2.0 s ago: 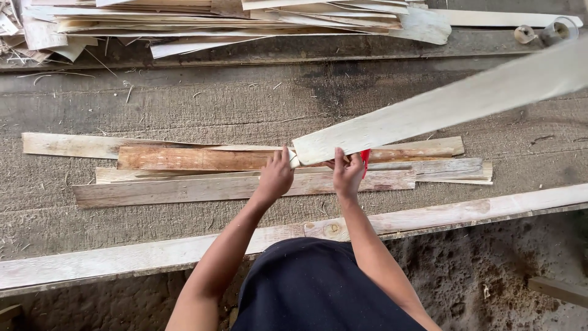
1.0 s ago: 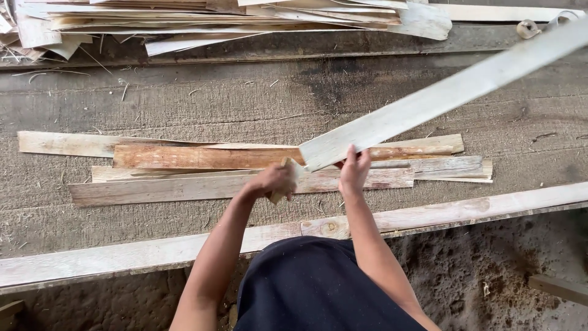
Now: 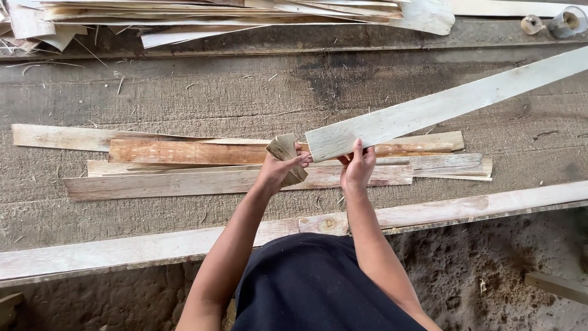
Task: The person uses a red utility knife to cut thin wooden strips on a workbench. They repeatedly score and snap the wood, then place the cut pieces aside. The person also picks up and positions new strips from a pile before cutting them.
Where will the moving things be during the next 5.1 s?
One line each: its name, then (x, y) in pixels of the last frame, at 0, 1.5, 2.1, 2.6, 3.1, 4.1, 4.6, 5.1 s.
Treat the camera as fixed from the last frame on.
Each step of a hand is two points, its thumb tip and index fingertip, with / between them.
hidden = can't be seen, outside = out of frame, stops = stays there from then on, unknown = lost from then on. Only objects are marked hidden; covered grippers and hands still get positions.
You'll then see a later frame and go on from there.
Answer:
whitish wooden strip: (450, 103) (413, 81) (420, 113) (460, 83) (525, 53) (519, 48) (519, 44) (520, 43)
small folded wood scrap: (286, 158) (275, 153) (267, 179) (282, 193) (286, 204) (286, 198) stops
left hand: (305, 159)/(299, 149) (295, 150)/(290, 143) (279, 175)/(277, 169) (295, 186)/(292, 180) (299, 192)/(294, 189) (300, 189)/(296, 186) unknown
right hand: (360, 143)/(360, 139) (339, 143)/(340, 139) (352, 146)/(354, 145) (406, 105)/(409, 112) (471, 66)/(463, 72) (431, 70)/(446, 63) (427, 66)/(441, 59) (433, 62)/(446, 58)

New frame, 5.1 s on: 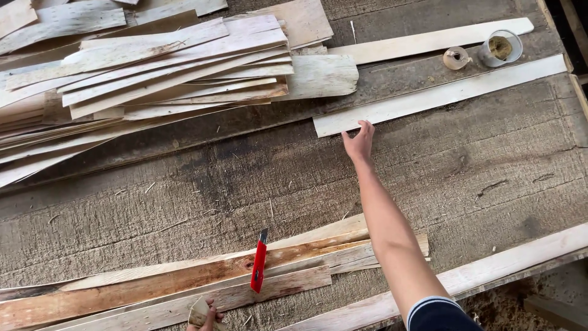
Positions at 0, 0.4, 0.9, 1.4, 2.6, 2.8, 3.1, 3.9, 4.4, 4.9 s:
whitish wooden strip: (439, 95) (439, 94) (418, 104) stops
small folded wood scrap: (201, 314) (208, 312) (209, 315) (210, 314) (227, 311) (225, 313) (202, 315) outside stops
red utility knife: (259, 263) (259, 263) (259, 263) (259, 263) (259, 263) (259, 263) (259, 263) (256, 264) (256, 307) (214, 330)
pinkish-grey wooden strip: (176, 313) (176, 313) (176, 313) (176, 313) (176, 313) (176, 313) (176, 313) (176, 313) (131, 314) outside
left hand: (214, 306)/(212, 300) (217, 307)/(217, 298) (218, 311)/(219, 304) (220, 310)/(221, 301) (246, 311)/(236, 301) (242, 312)/(237, 303) (216, 322)/(204, 313) outside/(134, 309) (150, 318)/(148, 299) outside
right hand: (342, 131)/(357, 123) (315, 150)/(312, 135) (303, 156)/(306, 145) (308, 148)/(313, 131) (244, 317)/(242, 309) (243, 321)/(243, 316) (253, 322)/(249, 317) (249, 276)/(262, 265) (252, 304)/(253, 301) (205, 326)/outside

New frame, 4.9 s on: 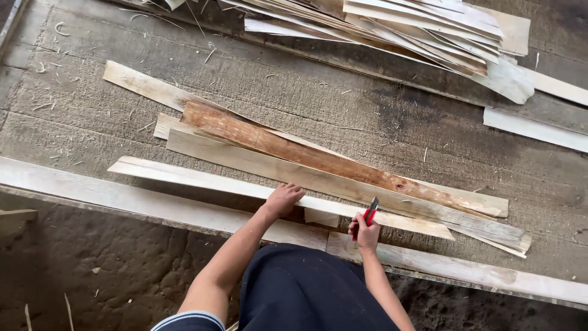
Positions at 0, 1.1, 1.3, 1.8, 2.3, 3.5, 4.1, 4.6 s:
red utility knife: (366, 219) (367, 224) (369, 219) (362, 218) (364, 217) (353, 218) stops
pinkish-grey wooden strip: (283, 195) (278, 209) stops
grey-beige wooden strip: (335, 186) (316, 189) (312, 195) (327, 202) stops
orange-brown wooden strip: (326, 163) (326, 163) (326, 163) (328, 164) (326, 181) (327, 213) stops
tan wooden strip with dark knots: hidden hidden (377, 156) (377, 156) (377, 156) (362, 169) (356, 159) (361, 158)
left hand: (295, 201)/(299, 199) (285, 199)/(294, 173) (279, 208)/(286, 180) (291, 169)/(300, 146) (291, 191)/(303, 169) (303, 177)/(313, 152) (304, 167)/(315, 143) (293, 177)/(297, 145)
right hand: (356, 213)/(352, 219) (359, 214)/(355, 222) (359, 212)/(356, 223) (351, 215)/(349, 225) (352, 214)/(348, 226) (345, 216)/(344, 217) (343, 219)/(342, 223) (342, 219)/(342, 227)

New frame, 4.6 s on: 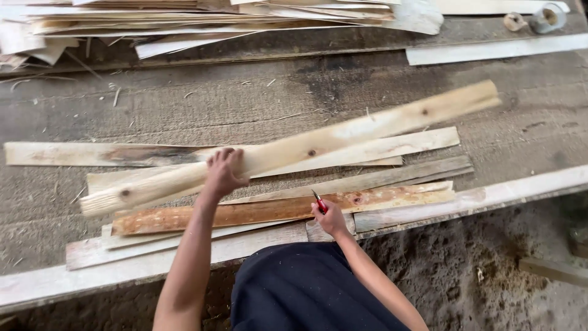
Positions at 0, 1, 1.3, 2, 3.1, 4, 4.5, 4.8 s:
red utility knife: (321, 204) (320, 201) (317, 206) (330, 199) (331, 195) (331, 188) (315, 169) (302, 157)
tan wooden strip with dark knots: (294, 149) (290, 199) stops
cream wooden strip: (294, 166) (294, 166) (294, 166) (268, 174) (263, 168) (263, 168) (263, 168) (262, 159)
left hand: (248, 186)/(240, 153) (255, 223)/(253, 193) (244, 195)/(241, 172) (242, 192)/(246, 172) (243, 179)/(240, 159) (240, 153)/(240, 151) (236, 167)/(236, 150) (233, 171)/(238, 156)
right hand: (311, 206)/(314, 214) (310, 204)/(310, 211) (308, 208)/(309, 214) (318, 196)/(317, 200) (321, 194)/(319, 196) (322, 190)/(322, 187) (315, 180)/(310, 160) (309, 171)/(299, 146)

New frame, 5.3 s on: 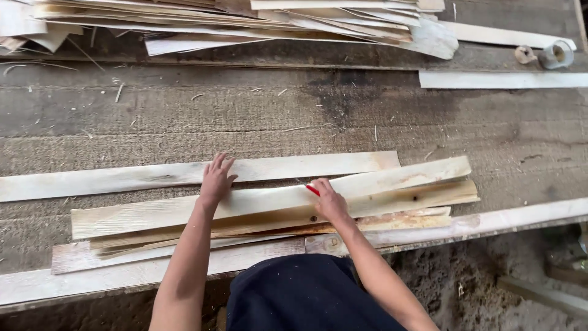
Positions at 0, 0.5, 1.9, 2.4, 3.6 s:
red utility knife: (311, 189) (321, 210) (374, 185) (332, 130) (319, 77)
long pale wooden strip with dark stain: (193, 173) (197, 174) (189, 132) (136, 89) (137, 59)
left hand: (237, 176)/(235, 159) (241, 184)/(236, 157) (209, 154)/(190, 134) (190, 161)/(176, 150) (193, 162)/(176, 149)
right hand: (322, 204)/(312, 187) (314, 223)/(318, 207) (368, 178)/(382, 179) (324, 122)/(338, 125) (301, 81)/(318, 78)

